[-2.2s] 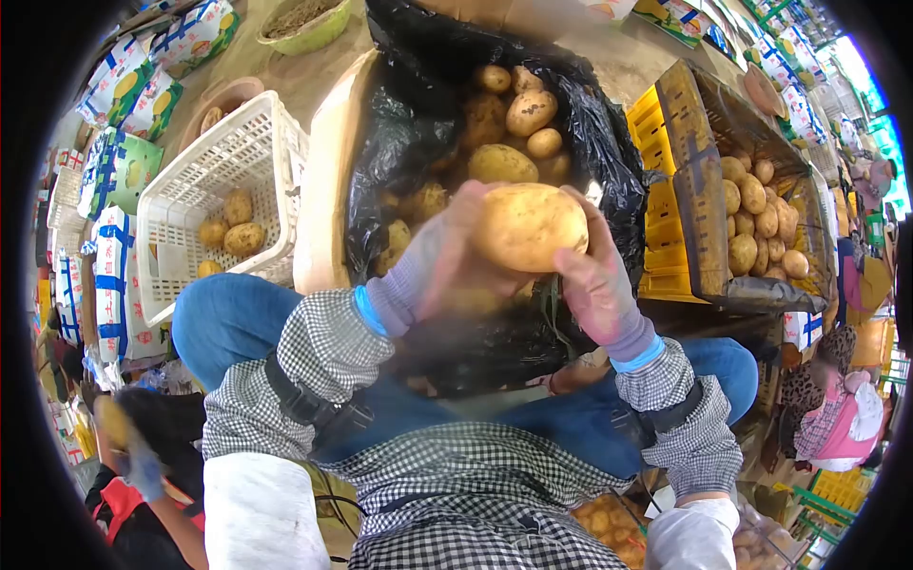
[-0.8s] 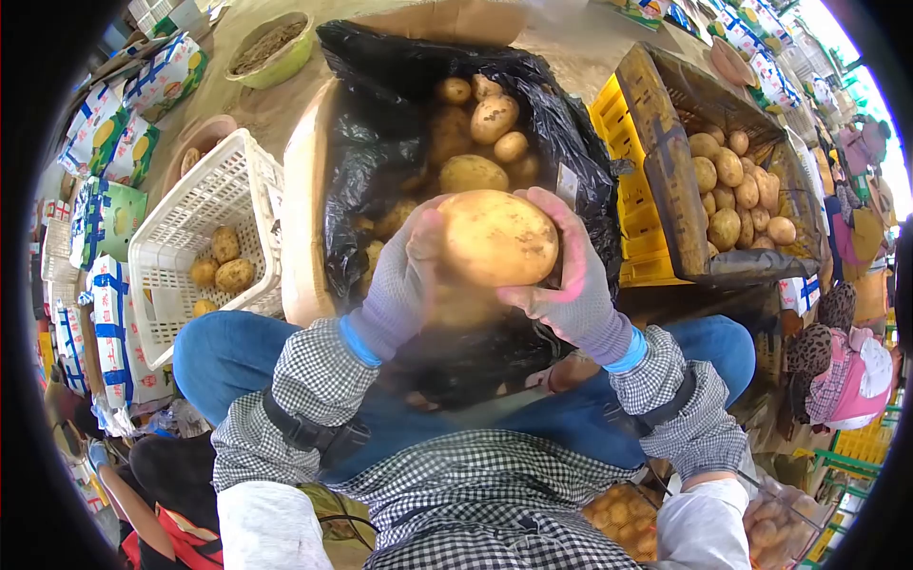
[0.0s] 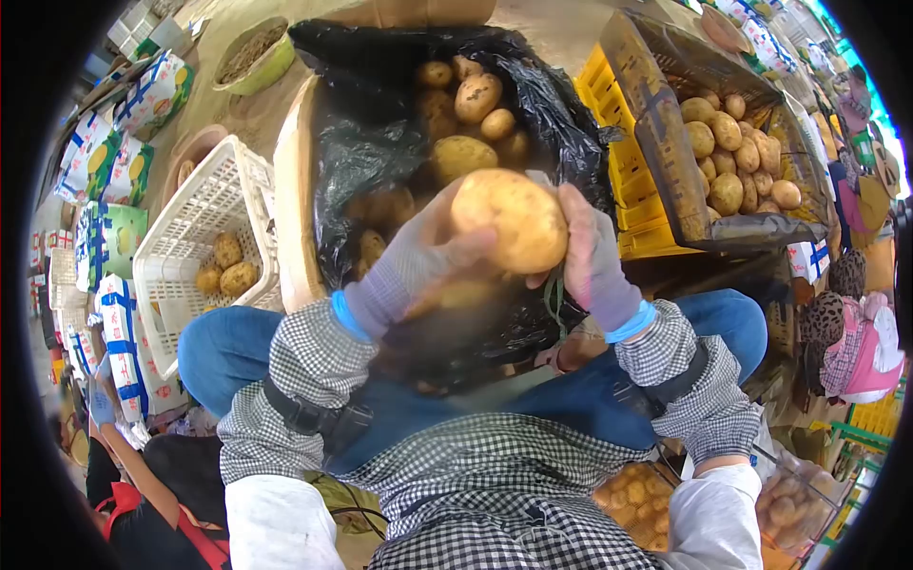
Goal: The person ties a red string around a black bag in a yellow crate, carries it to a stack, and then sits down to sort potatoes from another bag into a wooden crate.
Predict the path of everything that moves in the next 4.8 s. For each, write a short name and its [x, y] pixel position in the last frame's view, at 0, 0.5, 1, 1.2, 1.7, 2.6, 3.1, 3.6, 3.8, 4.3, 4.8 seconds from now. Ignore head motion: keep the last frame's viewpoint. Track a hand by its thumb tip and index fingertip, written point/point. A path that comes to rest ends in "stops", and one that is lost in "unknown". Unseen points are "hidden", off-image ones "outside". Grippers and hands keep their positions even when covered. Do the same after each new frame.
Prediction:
large oval potato: [509, 221] [492, 208] [493, 227] [561, 175] [718, 139] hidden hidden hidden hidden hidden hidden
small oval potato: hidden hidden hidden hidden hidden [486, 221] [491, 216] [682, 119] [718, 142] [552, 275] [521, 276]
small round potato: hidden hidden hidden hidden hidden hidden hidden hidden hidden [480, 204] [475, 241]
small knife with green cord: [541, 182] [549, 159] [611, 168] [635, 172] [692, 186] [525, 168] [543, 160] [670, 175] [703, 189] [554, 182] [516, 193]
left hand: [492, 225]/[492, 183] [488, 257]/[462, 165] [482, 270]/[464, 171] [479, 251]/[469, 174] [458, 275]/[448, 265] [479, 259]/[473, 197] [438, 218]/[449, 192] [444, 237]/[445, 211] [459, 235]/[466, 205] [465, 185]/[492, 175] [499, 268]/[485, 223]
right hand: [581, 184]/[525, 183] [521, 253]/[532, 168] [537, 216]/[504, 197] [639, 171]/[593, 159] [722, 149]/[681, 125] [489, 260]/[499, 182] [492, 252]/[511, 174] [734, 150]/[690, 115] [770, 154]/[736, 119] [541, 241]/[529, 198] [484, 285]/[494, 213]

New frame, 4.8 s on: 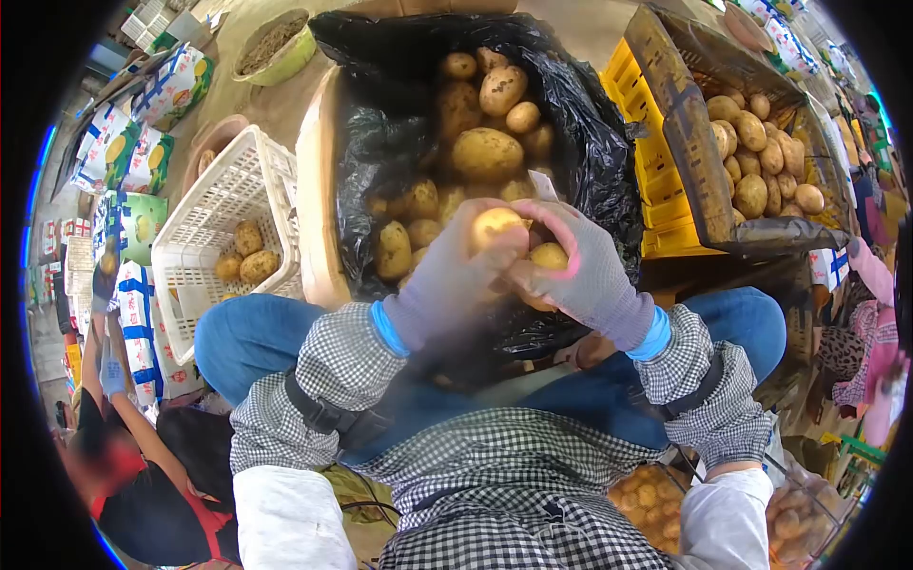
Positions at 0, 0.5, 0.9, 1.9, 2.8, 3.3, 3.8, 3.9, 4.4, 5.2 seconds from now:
small oval potato: [545, 271] [546, 270] [574, 260] hidden hidden hidden hidden hidden hidden hidden
small round potato: [499, 234] [499, 240] [554, 182] hidden hidden hidden hidden hidden hidden hidden
medium oval potato: hidden hidden hidden hidden [514, 239] [511, 209] [492, 215] [495, 215] [509, 226] [502, 245]
small knife with green cord: [542, 187] [539, 195] hidden hidden [544, 190] [563, 159] hidden hidden hidden [538, 276]
left hand: [523, 262]/[510, 216] [533, 274]/[508, 218] [450, 161]/[454, 150] [597, 193]/[604, 185] [531, 288]/[521, 207] [481, 197]/[495, 178] [503, 258]/[479, 169] [503, 255]/[477, 168] [495, 235]/[492, 192] [482, 226]/[486, 204]
right hand: [508, 279]/[520, 206] [507, 281]/[523, 208] [570, 218]/[557, 168] unknown

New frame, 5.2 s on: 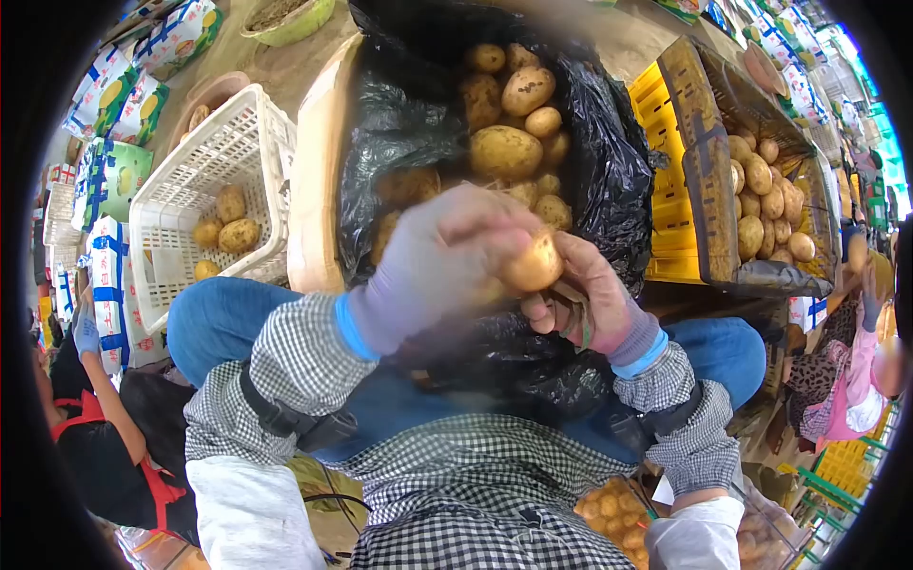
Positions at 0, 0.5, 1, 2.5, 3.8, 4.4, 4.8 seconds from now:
medium oval potato: [526, 259] [528, 264] [532, 225] [730, 183] stops
small smooth potato: [544, 121] [544, 121] [544, 121] hidden [579, 266] [553, 277] [553, 304]
plump speckled potato: [485, 58] [485, 58] [485, 58] [485, 58] hidden [558, 188] [549, 246]
small knife with green cord: [559, 296] [556, 307] [587, 192] [730, 249] hidden hidden hidden
left hand: [524, 243]/[524, 218] [529, 279]/[530, 218] [533, 265]/[528, 198] [575, 132]/[555, 111] [504, 64]/[481, 45] [537, 137]/[587, 196] [576, 274]/[581, 243]
right hand: [567, 226]/[517, 249] [562, 235]/[503, 275] [562, 240]/[554, 203] [748, 213]/[724, 186] [666, 224]/[632, 215] [619, 250]/[600, 194] [582, 287]/[563, 223]

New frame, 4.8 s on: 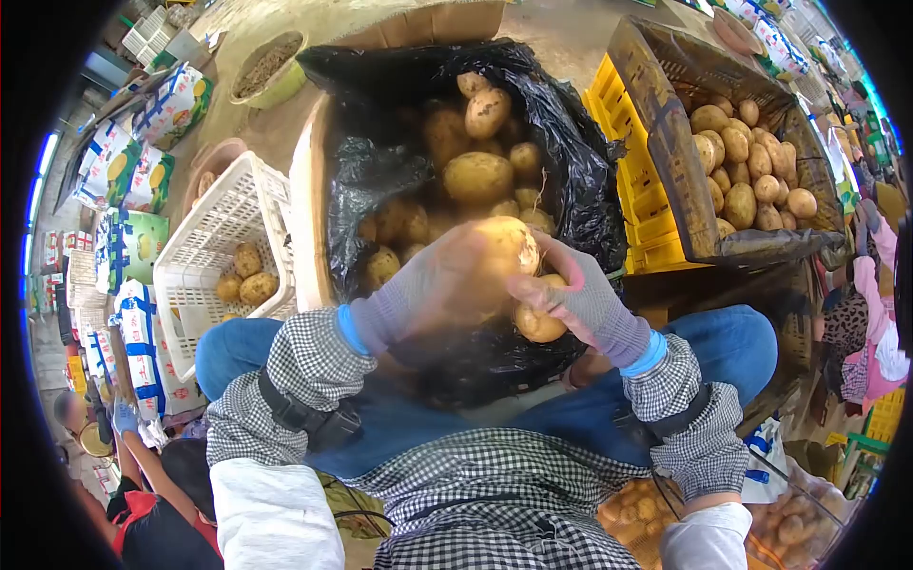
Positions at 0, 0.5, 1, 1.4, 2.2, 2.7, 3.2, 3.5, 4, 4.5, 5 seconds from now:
small smooth potato: [542, 312] [542, 303] [541, 308] [540, 305] [803, 301] hidden hidden hidden hidden hidden hidden
plump speckled potato: [498, 256] [490, 262] [487, 271] [483, 257] [472, 245] [538, 286] [523, 277] [501, 301] [479, 301] [483, 269] [478, 261]
left hand: [509, 277]/[522, 247] [496, 256]/[506, 229] [466, 239]/[485, 235] [482, 234]/[495, 224] [442, 274]/[505, 204] [622, 377]/[666, 231] [611, 351]/[648, 239] [503, 400]/[516, 258] [488, 365]/[478, 245] [488, 333]/[470, 210] [496, 276]/[462, 206]
right hand: [514, 287]/[510, 232] [542, 240]/[516, 237] [537, 244]/[502, 251] [549, 249]/[509, 248] [835, 320]/[805, 253] unknown

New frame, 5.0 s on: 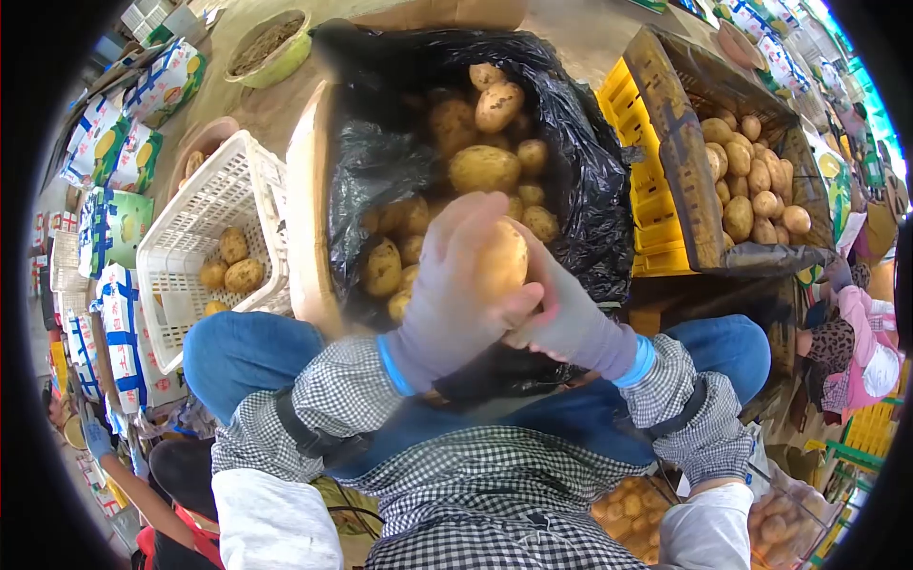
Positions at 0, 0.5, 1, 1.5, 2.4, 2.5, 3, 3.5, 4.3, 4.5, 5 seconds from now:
plump speckled potato: [499, 261] [486, 326] [526, 288] [518, 262] [488, 266] [486, 268] [487, 268] [487, 271] [486, 258] [553, 242] [871, 387]
small knife with green cord: hidden hidden hidden hidden [557, 238] [541, 236] [501, 275] [506, 269] hidden hidden hidden
left hand: [522, 279]/[498, 205] [485, 229]/[476, 258] [505, 289]/[497, 240] [494, 255]/[516, 232] [462, 237]/[504, 223] [458, 238]/[504, 227] [462, 245]/[498, 230] [465, 244]/[504, 229] [455, 232]/[500, 220] [454, 217]/[508, 199] [482, 268]/[494, 244]
right hand: [503, 335]/[503, 226] [486, 382]/[472, 272] [525, 360]/[506, 231] [517, 323]/[525, 215] [552, 258]/[544, 215] [546, 258]/[539, 216] [522, 285]/[512, 246] [529, 282]/[519, 246] [547, 253]/[534, 221] [585, 234]/[547, 226] [880, 412]/[877, 376]

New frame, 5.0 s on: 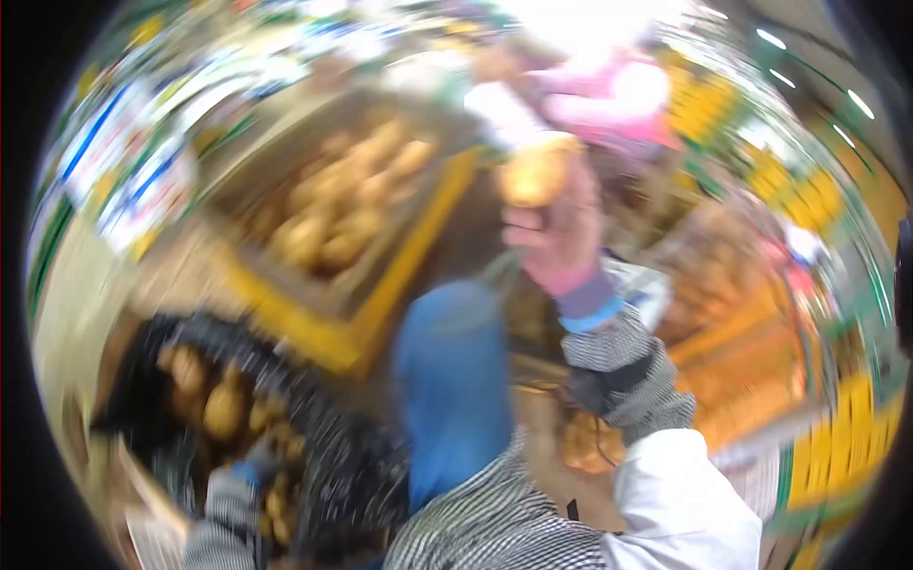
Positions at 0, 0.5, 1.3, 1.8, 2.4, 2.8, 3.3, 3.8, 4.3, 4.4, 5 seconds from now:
oblong yellow potato: hidden hidden [227, 472] [235, 466] [227, 473] [242, 468] [229, 468] [230, 465] [227, 451] [229, 456] [235, 464]
small knife with green cord: hidden hidden [226, 438] [230, 430] [228, 433] [226, 435] [220, 431] [214, 426] [207, 420] [205, 421] [209, 411]
left hand: [294, 458]/[286, 436] [302, 452]/[297, 436] [228, 477]/[227, 447] [219, 469]/[235, 449] [212, 474]/[227, 451] [221, 474]/[234, 445] [214, 475]/[234, 457] [211, 478]/[226, 453] [251, 476]/[206, 443] [259, 481]/[213, 439] [261, 481]/[218, 447]
right hand: [581, 158]/[532, 157] [725, 160]/[722, 151] [245, 448]/[225, 435] [246, 447]/[229, 433] [257, 461]/[239, 451] [246, 451]/[226, 439] [250, 472]/[228, 464] [261, 475]/[240, 467] [239, 472]/[219, 440] [235, 472]/[218, 442] [245, 471]/[218, 426]

